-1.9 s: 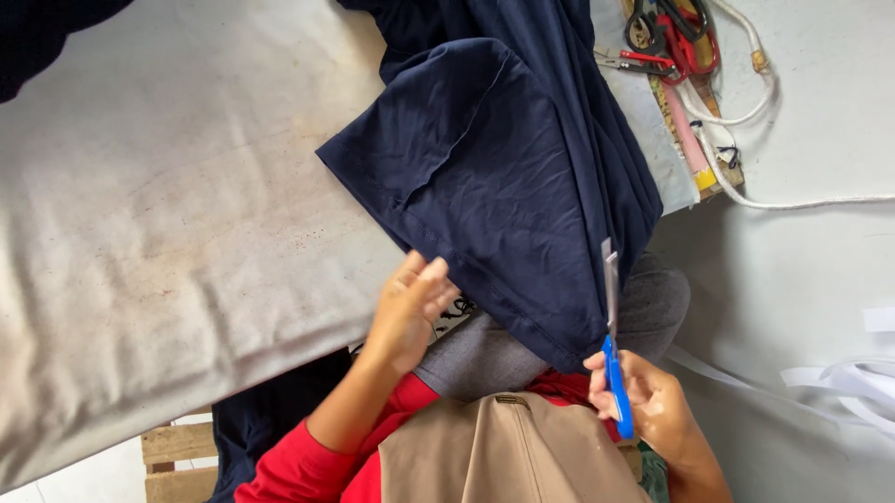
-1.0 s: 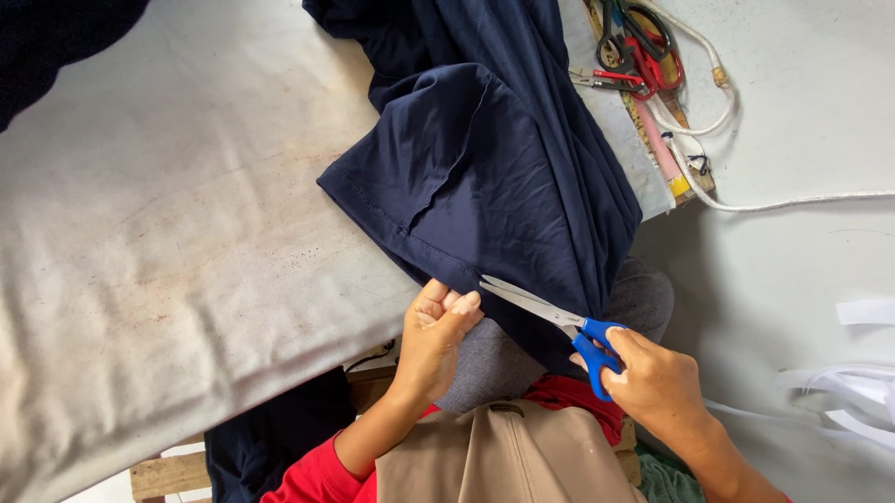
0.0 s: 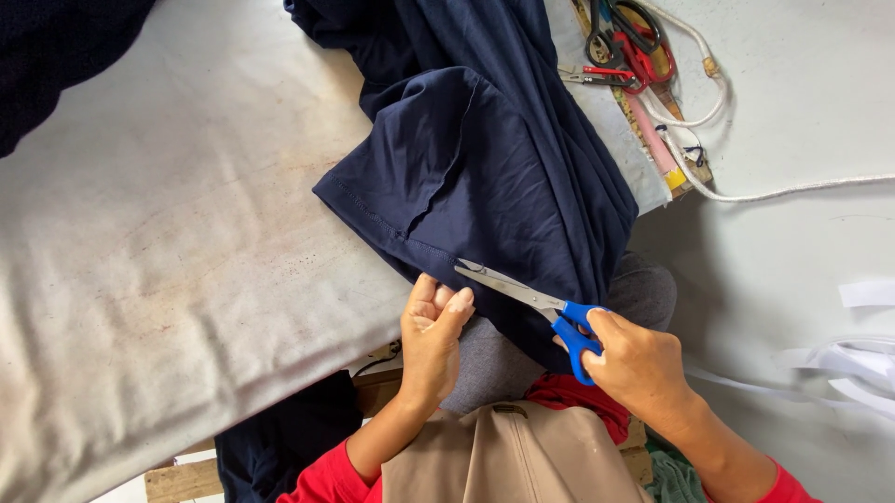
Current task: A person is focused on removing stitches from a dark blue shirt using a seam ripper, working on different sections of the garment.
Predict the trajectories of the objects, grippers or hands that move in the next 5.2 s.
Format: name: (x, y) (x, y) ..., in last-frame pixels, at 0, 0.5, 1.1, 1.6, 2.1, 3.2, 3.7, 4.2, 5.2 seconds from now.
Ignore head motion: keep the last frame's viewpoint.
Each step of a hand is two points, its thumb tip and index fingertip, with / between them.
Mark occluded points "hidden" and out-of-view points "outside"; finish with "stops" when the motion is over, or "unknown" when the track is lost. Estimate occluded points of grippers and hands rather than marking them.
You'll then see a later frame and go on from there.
dark blue shirt: (492, 175) (496, 174) (499, 176) (496, 170) (480, 174) (354, 187) (298, 194) (290, 99) (465, 111)
blue-handled scissors: (552, 306) (546, 299) (546, 294) (551, 262) (625, 119) (626, 87) stops
left hand: (465, 293)/(458, 287) (477, 295)/(462, 287) (485, 302)/(441, 256) (501, 327)/(479, 282) (503, 327)/(487, 352) unknown
right hand: (563, 336)/(606, 344) (559, 324)/(601, 337) (578, 323)/(585, 317) (546, 305)/(562, 299) (637, 162)/(653, 143) (305, 49)/(310, 8) (270, 21)/(273, 12) outside (706, 190)/(704, 164)

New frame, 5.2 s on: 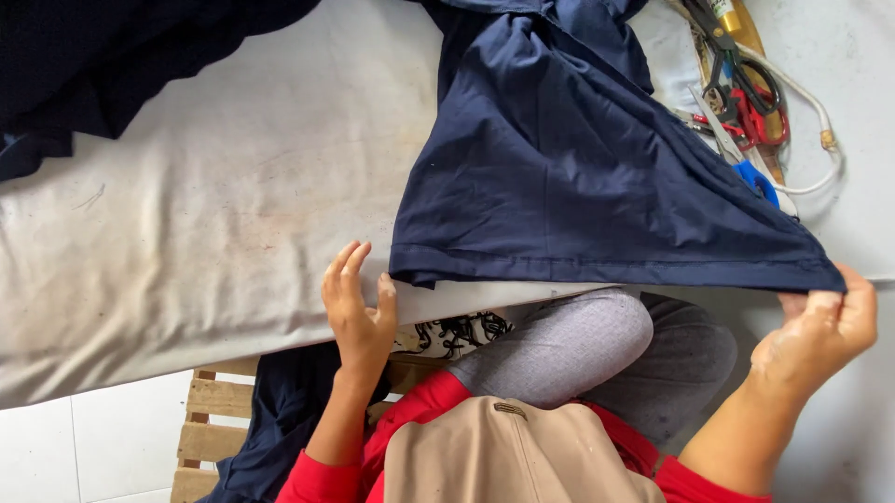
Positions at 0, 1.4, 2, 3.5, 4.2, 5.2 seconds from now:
dark blue shirt: (573, 154) (587, 165) (578, 180) (536, 188) (547, 187) (543, 160)
blue-handled scissors: (736, 158) (736, 158) (736, 158) (738, 330) (750, 333) (561, 309)
left hand: (384, 278)/(371, 250) (334, 214)/(362, 176) (359, 186)/(361, 156) (385, 242)/(388, 227) (437, 286)/(425, 267) (466, 286)/(457, 292)
right hand: (816, 292)/(819, 265) (818, 316)/(802, 297) (788, 261)/(804, 235) (661, 354)/(676, 347) (693, 381)/(706, 371) (583, 347)/(619, 336)

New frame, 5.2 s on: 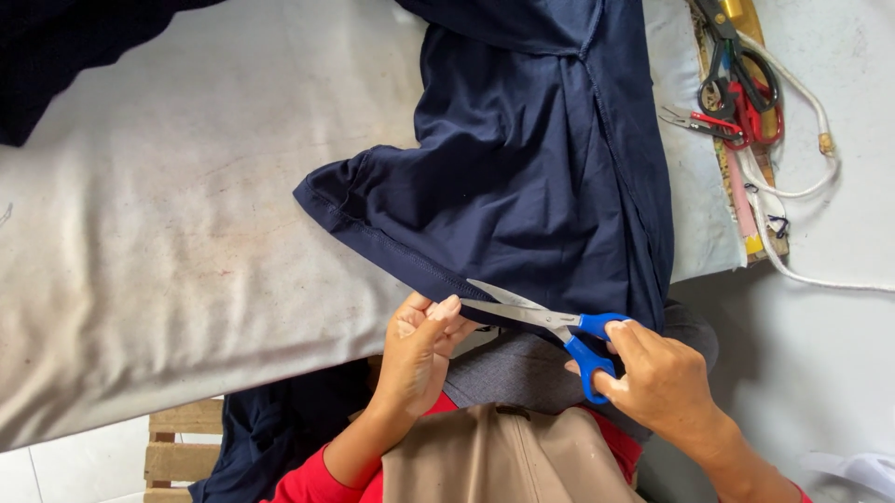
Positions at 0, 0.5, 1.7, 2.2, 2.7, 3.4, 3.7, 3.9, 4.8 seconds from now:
dark blue shirt: (538, 161) (546, 147) (575, 135) (562, 129) (568, 131) (572, 125) (571, 115) (556, 129) (561, 139)
blue-handled scissors: (555, 321) (583, 330) (584, 314) (572, 299) (552, 289) (533, 284) (506, 281) (506, 285) (495, 288)
left hand: (455, 301)/(445, 307) (462, 307)/(456, 289) (468, 293)/(458, 253) (450, 276)/(422, 236) (441, 271)/(415, 235) (416, 252)/(391, 220) (426, 264)/(405, 224) (424, 274)/(400, 220) (419, 276)/(381, 219)
right hand: (576, 355)/(614, 345) (598, 357)/(631, 359) (587, 330)/(617, 332) (585, 325)/(598, 319) (572, 313)/(585, 308) (554, 307)/(567, 298) (530, 301)/(561, 297) (525, 302)/(556, 286) (516, 292)/(555, 285)

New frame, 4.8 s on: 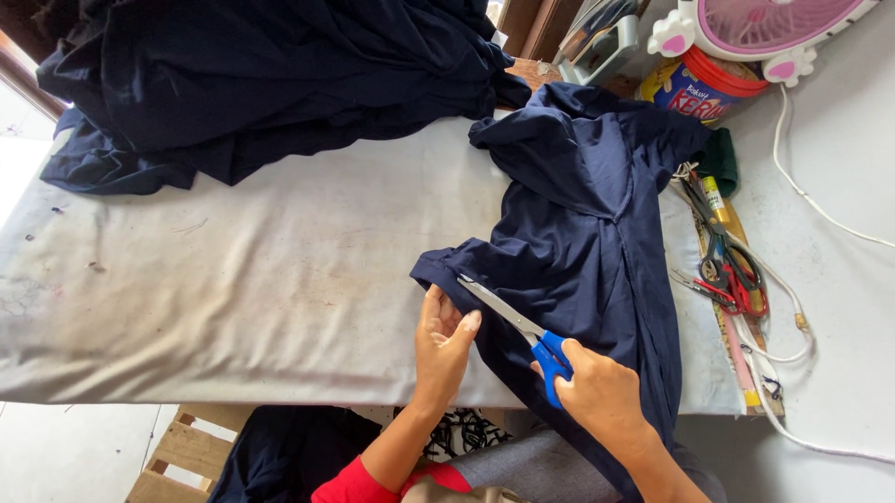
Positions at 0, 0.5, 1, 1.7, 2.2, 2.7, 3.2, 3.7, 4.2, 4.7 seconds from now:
dark blue shirt: (587, 251) (583, 249) (577, 246) (572, 248) (575, 250) (577, 265) (585, 268) (576, 262) (624, 263) (576, 289)
blue-handled scissors: (531, 331) (525, 324) (503, 313) (479, 310) (582, 245) (705, 277) (777, 297) (751, 273) (767, 274) (722, 291)
left hand: (477, 314)/(458, 271) (485, 319)/(465, 272) (477, 319)/(444, 270) (471, 323)/(432, 271) (437, 318)/(410, 269) (409, 299)/(375, 272) (441, 282)/(435, 250) (514, 122)/(511, 103) (730, 99)/(752, 69) (482, 252)/(485, 234)
right hand: (536, 366)/(569, 366) (530, 362)/(565, 366) (513, 351)/(540, 356) (492, 350)/(520, 355) (532, 322)/(540, 315) outside (710, 328)/(730, 340) (701, 328)/(732, 313) (698, 327)/(730, 317) (689, 335)/(718, 320)

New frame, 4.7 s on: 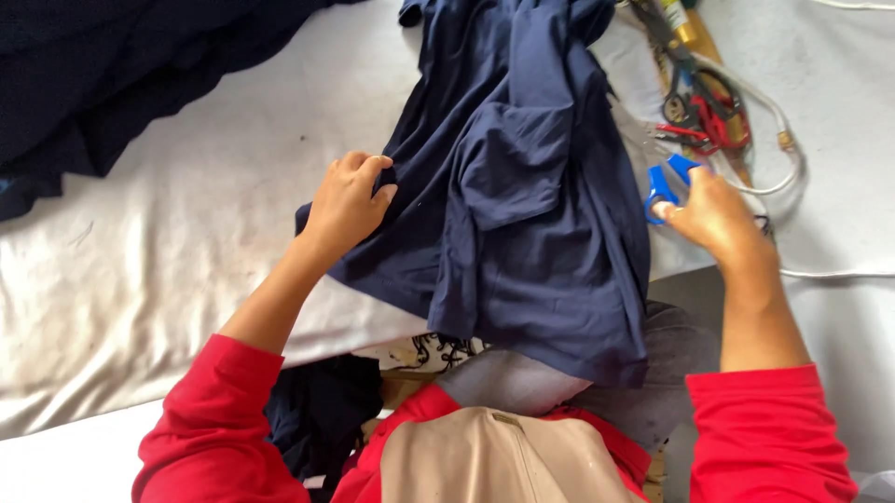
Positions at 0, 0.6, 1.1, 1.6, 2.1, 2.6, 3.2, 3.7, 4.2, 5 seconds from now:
dark blue shirt: (510, 196) (508, 167) (503, 115) (508, 147) (502, 162) (484, 169) (497, 165) (520, 141) (549, 123) (560, 118)
blue-handled scissors: (657, 159) (670, 182) (693, 221) (693, 221) (659, 217) (644, 259) (658, 268) (729, 335) (562, 348) (560, 304)
left hand: (390, 185)/(390, 163) (387, 141)/(376, 143) (438, 188)/(417, 181) (417, 230)/(410, 224) (360, 279)/(365, 277) (394, 302)/(390, 313) (373, 268)/(375, 239) (381, 225)/(382, 213) (470, 233)/(467, 222) (459, 222)/(458, 221)
right hand: (659, 206)/(691, 179) (651, 149)/(655, 142) (508, 145)/(515, 154) (625, 166)/(623, 183) (687, 246)/(696, 220) (676, 283)/(686, 266) (676, 284)/(688, 275) (703, 377)/(686, 354) (540, 385)/(575, 350) (555, 352)/(593, 337)

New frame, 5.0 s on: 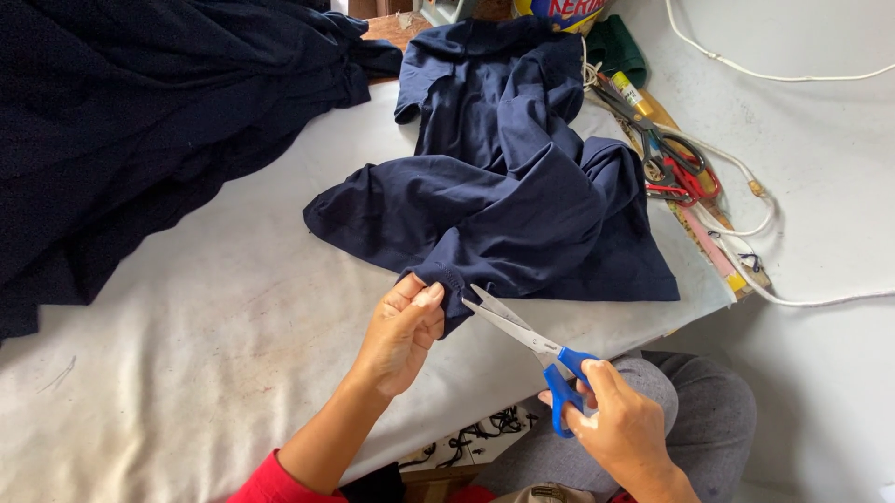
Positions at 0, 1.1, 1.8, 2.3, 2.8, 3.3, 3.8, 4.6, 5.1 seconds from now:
dark blue shirt: (510, 189) (523, 184) (530, 186) (525, 194) (517, 194) stops
blue-handled scissors: (545, 348) (543, 330) (542, 333) (525, 326) (518, 322) (509, 312) (508, 308) (503, 307) (501, 303)
left hand: (438, 289)/(438, 288) (459, 307)/(456, 272) (457, 303)/(454, 268) (454, 304)/(447, 270) (450, 303)/(449, 274) (457, 306)/(450, 269) (454, 307)/(443, 269) (442, 297)/(436, 264) (454, 302)/(440, 270)
right hand: (546, 401)/(578, 380) (533, 390)/(567, 373) (540, 379)/(563, 369) (519, 374)/(549, 361) (510, 377)/(540, 360) (501, 369)/(534, 348) (512, 363)/(537, 353) (494, 362)/(529, 346) (493, 360)/(526, 344)

